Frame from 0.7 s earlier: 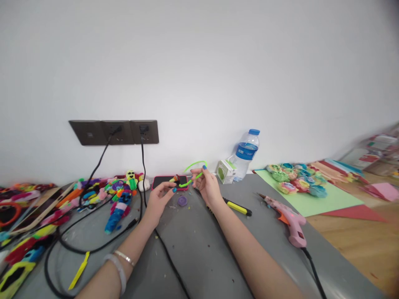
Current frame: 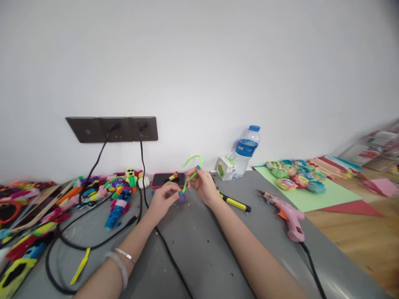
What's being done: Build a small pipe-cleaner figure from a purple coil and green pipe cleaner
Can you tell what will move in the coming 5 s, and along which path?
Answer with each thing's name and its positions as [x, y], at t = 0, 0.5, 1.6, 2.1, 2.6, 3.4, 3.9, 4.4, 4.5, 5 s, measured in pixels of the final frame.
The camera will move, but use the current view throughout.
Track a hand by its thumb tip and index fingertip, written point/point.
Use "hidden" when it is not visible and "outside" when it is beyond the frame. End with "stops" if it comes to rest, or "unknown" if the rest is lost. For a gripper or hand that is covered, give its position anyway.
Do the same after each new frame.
green pipe cleaner: [201, 163] [203, 163] [200, 163] [201, 163] [201, 165] [208, 171] [206, 172] [207, 172] [207, 171] [207, 168]
pink hot glue gun: [287, 213] [287, 213] [287, 213] [287, 213] [287, 213] [287, 213] [287, 213] [293, 199] [295, 191] [214, 181]
left hand: [181, 192]/[180, 194] [174, 186]/[175, 185] [179, 191]/[180, 191] [174, 184]/[173, 185] stops
right hand: [195, 167]/[187, 177] [199, 164]/[191, 174] [196, 166]/[189, 178] [196, 167]/[189, 177] [196, 166]/[189, 175] [202, 167]/[207, 162] [291, 209]/[305, 224] [290, 212]/[297, 223] [285, 205]/[286, 205] [215, 189]/[216, 200]

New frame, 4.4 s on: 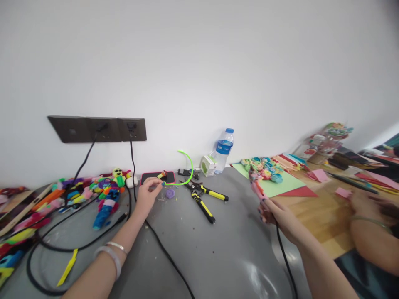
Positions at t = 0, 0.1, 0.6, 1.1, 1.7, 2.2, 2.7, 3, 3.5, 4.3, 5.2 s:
pink hot glue gun: [257, 186] [257, 179] [198, 175] [193, 180] [192, 181] [192, 181] [192, 182] [192, 181] [193, 181] [223, 166] [260, 206]
right hand: [256, 198]/[261, 206] [252, 192]/[254, 192] [200, 183]/[200, 192] [194, 191]/[191, 196] [193, 192]/[191, 197] [194, 192]/[192, 198] [193, 192]/[193, 198] [193, 192]/[194, 199] [194, 192]/[196, 200] [225, 176]/[221, 186] [253, 197]/[264, 215]

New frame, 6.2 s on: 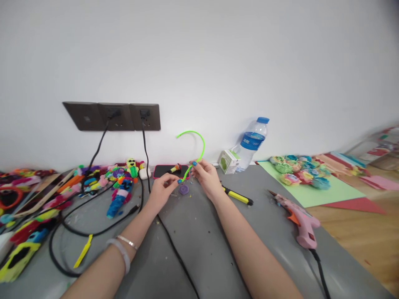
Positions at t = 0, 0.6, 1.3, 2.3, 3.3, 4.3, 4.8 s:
left hand: [179, 181]/[180, 182] [173, 173]/[175, 174] [173, 175]/[172, 174] [181, 182]/[180, 183] [178, 179]/[179, 178] [176, 177]/[176, 176] [180, 181]/[179, 182]

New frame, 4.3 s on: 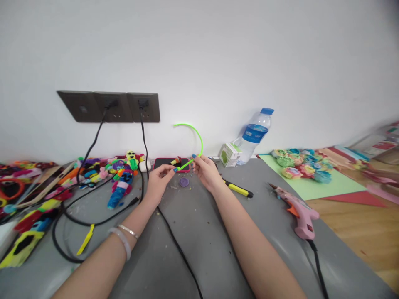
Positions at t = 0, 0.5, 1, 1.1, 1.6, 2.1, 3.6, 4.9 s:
left hand: [176, 170]/[176, 169] [179, 173]/[179, 174] [182, 177]/[181, 178] [182, 178]/[182, 179] [182, 175]/[181, 175] [177, 170]/[177, 169] [180, 173]/[179, 175] [175, 168]/[177, 168]

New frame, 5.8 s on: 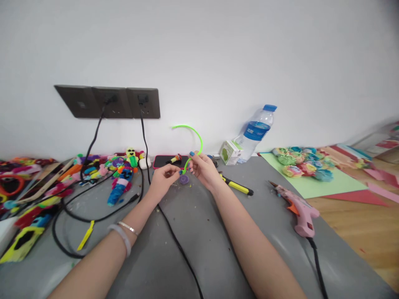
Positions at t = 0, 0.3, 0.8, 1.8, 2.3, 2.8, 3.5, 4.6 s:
left hand: [181, 172]/[180, 173] [183, 175]/[182, 176] [176, 167]/[177, 167] [176, 168]/[177, 167] [180, 171]/[179, 172] [184, 176]/[184, 178] [176, 167]/[176, 165] [181, 171]/[180, 172]
right hand: [190, 153]/[193, 160] [189, 154]/[190, 161] [195, 148]/[196, 155] [192, 150]/[194, 157] [190, 154]/[190, 158] [186, 156]/[191, 163] [197, 147]/[199, 156] [188, 153]/[190, 162]

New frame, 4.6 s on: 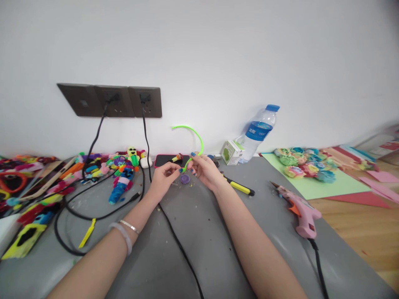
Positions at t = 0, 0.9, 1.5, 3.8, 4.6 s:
pink hot glue gun: [302, 208] [302, 208] [302, 208] [307, 199] [215, 164]
left hand: [182, 170]/[181, 172] [176, 167]/[178, 165] [177, 166]/[176, 165] [175, 168]/[175, 168] [174, 168]/[175, 168]
right hand: [190, 153]/[192, 162] [193, 152]/[197, 158] [191, 153]/[196, 160] [297, 207]/[302, 216] [211, 176]/[204, 178]

